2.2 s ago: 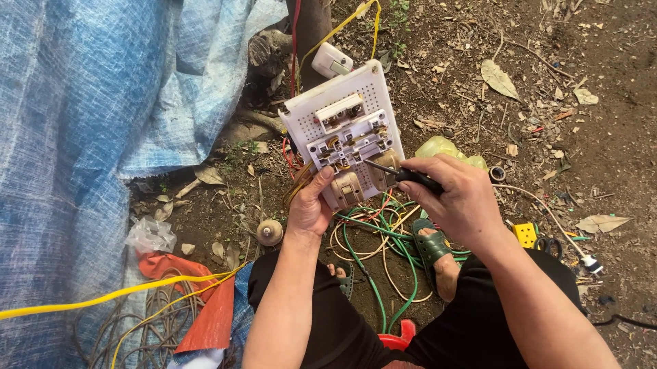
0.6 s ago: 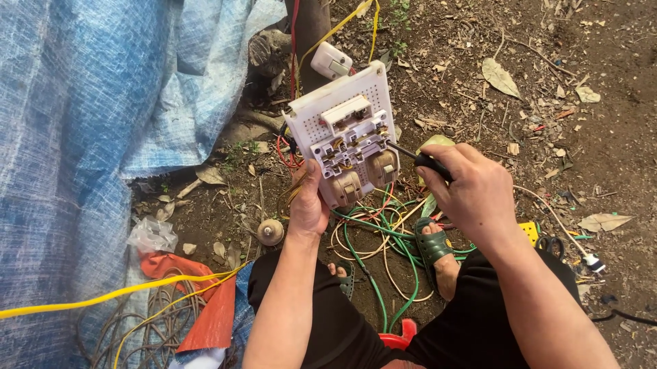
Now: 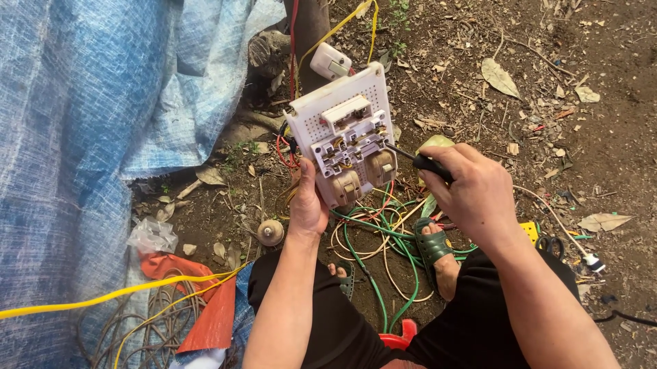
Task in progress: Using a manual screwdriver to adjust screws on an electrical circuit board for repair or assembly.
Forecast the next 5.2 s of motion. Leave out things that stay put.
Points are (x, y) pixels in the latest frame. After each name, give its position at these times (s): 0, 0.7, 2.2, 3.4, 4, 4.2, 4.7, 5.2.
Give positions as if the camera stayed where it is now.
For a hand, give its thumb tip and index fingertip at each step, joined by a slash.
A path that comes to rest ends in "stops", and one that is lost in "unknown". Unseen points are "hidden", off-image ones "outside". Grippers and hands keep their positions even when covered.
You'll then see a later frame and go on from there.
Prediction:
black-handled screwdriver: (420, 162) (410, 174) (387, 179) (394, 170) (393, 167) stops
left hand: (300, 157)/(328, 141) (296, 157)/(321, 139) (326, 157)/(333, 168) (335, 156)/(340, 160) (331, 156)/(336, 161) (330, 156)/(335, 161) (326, 155)/(332, 160) (322, 154)/(328, 157)
right hand: (426, 173)/(424, 151) (413, 183)/(409, 164) (394, 192)/(393, 170) (400, 182)/(399, 158) (399, 179)/(407, 160) (398, 183)/(404, 157) (399, 177)/(403, 160) (401, 175)/(407, 163)

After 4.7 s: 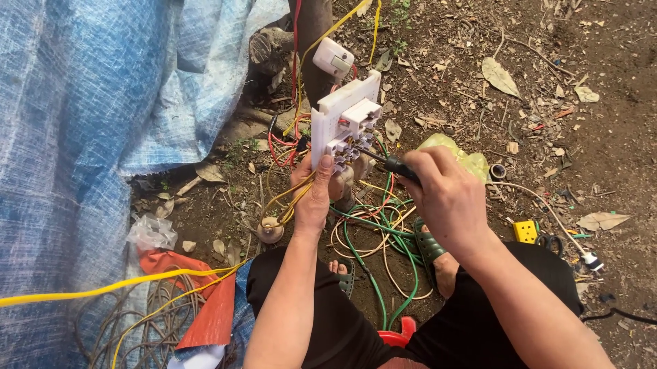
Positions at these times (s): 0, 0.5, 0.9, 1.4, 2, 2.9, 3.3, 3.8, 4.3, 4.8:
white electrical switch board: (346, 129) (345, 129) (346, 128) (345, 130) (346, 130) (324, 134) (317, 139) (324, 169) (349, 154) (350, 154)
black-handled screwdriver: (391, 164) (391, 163) (390, 164) (387, 168) (387, 170) (399, 172) (408, 171) (422, 182) (414, 179) (415, 180)
left hand: (328, 153)/(334, 159) (324, 153)/(331, 156) (329, 153)/(335, 157) (334, 153)/(337, 160) (332, 151)/(334, 167) (280, 146)/(308, 133) (272, 150)/(307, 136) (281, 159)/(315, 149) (300, 152)/(344, 148) (325, 167)/(331, 188)
right hand: (401, 176)/(405, 158) (403, 174)/(408, 161) (398, 176)/(403, 159) (392, 179)/(398, 169) (390, 179)/(390, 170) (401, 184)/(403, 170) (405, 184)/(406, 168) (405, 191)/(423, 167) (396, 199)/(393, 190) (396, 200)/(395, 191)

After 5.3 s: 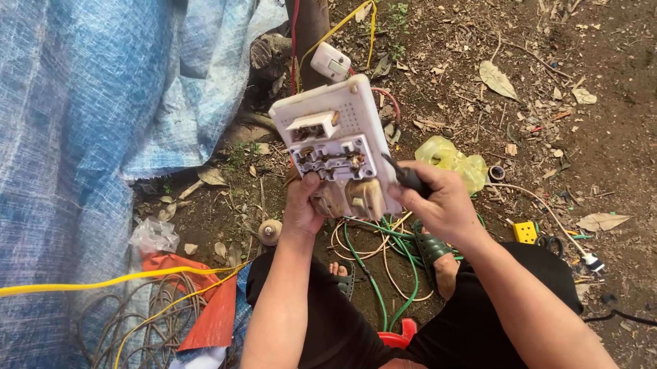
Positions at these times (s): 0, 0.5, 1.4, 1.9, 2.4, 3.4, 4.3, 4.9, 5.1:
white electrical switch board: (337, 153) (336, 140) (341, 143) (341, 144) (344, 145) (339, 140) (355, 149) (357, 153) (359, 154)
black-handled screwdriver: (404, 176) (386, 174) (386, 174) (397, 156) (412, 151) (393, 127) (400, 120) stops
left hand: (320, 164)/(326, 163) (345, 173)/(319, 146) (357, 169)/(325, 154) (355, 172)/(330, 146) (359, 173)/(331, 147) (358, 163)/(328, 153) (357, 172)/(346, 158) (360, 175)/(349, 163) (361, 176)/(350, 164)
right hand: (392, 190)/(392, 178) (390, 184)/(387, 161) (394, 185)/(386, 170) (397, 162)/(401, 139) (416, 163)/(421, 142) (407, 136)/(406, 121) (409, 140)/(435, 104) (415, 141)/(428, 119) (415, 144)/(417, 108)

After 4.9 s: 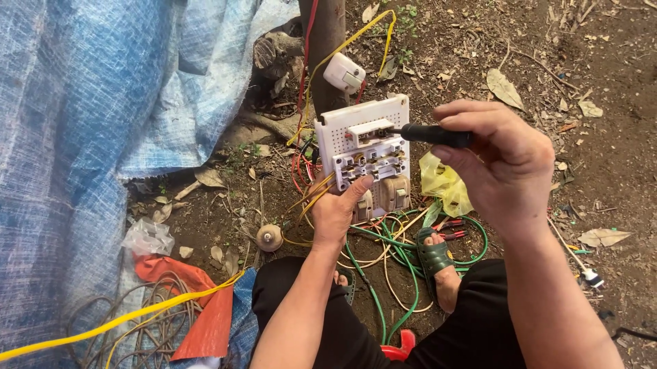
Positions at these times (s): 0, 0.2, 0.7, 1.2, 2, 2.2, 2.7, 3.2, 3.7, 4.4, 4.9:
white electrical switch board: (368, 159) (369, 160) (375, 162) (378, 166) (382, 169) (388, 174) (387, 176) (402, 190) (402, 191) (399, 185) (393, 182)
black-handled screwdriver: (421, 133) (421, 132) (430, 137) (410, 147) (400, 146) (402, 150) (405, 157) (417, 164) (424, 163) (428, 157) (413, 158)
left hand: (370, 182)/(359, 168) (372, 183)/(359, 168) (374, 184)/(363, 166) (373, 184)/(365, 176) (378, 187)/(371, 177) (381, 191)/(373, 177) (376, 190)/(373, 185) (392, 207)/(386, 185) (391, 209)/(384, 184) (388, 202)/(382, 181) (383, 197)/(378, 179)
right hand: (433, 152)/(450, 131) (433, 155)/(439, 119) (436, 157)/(458, 136) (415, 165)/(428, 146) (406, 166)/(406, 142) (409, 165)/(405, 140) (419, 181)/(410, 164) (403, 182)/(412, 153) (408, 185)/(424, 150) (432, 165)/(441, 143) (417, 177)/(413, 159)

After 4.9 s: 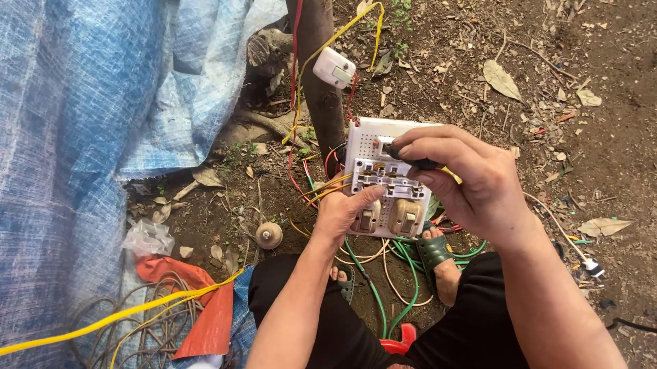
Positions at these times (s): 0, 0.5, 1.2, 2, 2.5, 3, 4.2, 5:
right hand: (412, 173)/(407, 155) (413, 185)/(400, 167) (416, 181)/(405, 164) (416, 178)/(403, 144) (410, 191)/(408, 166) (419, 161)/(417, 144) (406, 181)/(401, 158) (403, 179)/(401, 155)

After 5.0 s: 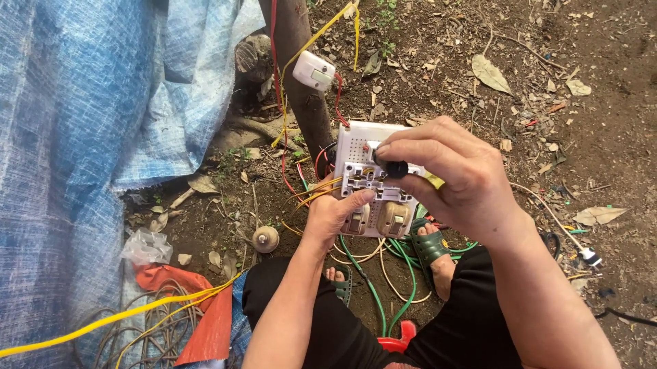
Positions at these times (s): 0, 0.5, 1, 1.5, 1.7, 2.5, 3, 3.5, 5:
white electrical switch board: (379, 179) (380, 178) (380, 177) (376, 176) (376, 177) (371, 173) (375, 176) (373, 176) (369, 170)
black-handled screwdriver: (389, 164) (391, 162) (395, 166) (395, 161) (390, 155) (386, 158) (390, 149) (391, 152) (423, 152)
right hand: (391, 180)/(386, 157) (389, 181)/(392, 155) (396, 185)/(387, 162) (386, 178)/(395, 157) (386, 174)/(394, 149) (381, 173)/(393, 155) (392, 167)/(394, 141) (389, 165)/(393, 140) (411, 164)/(432, 145)

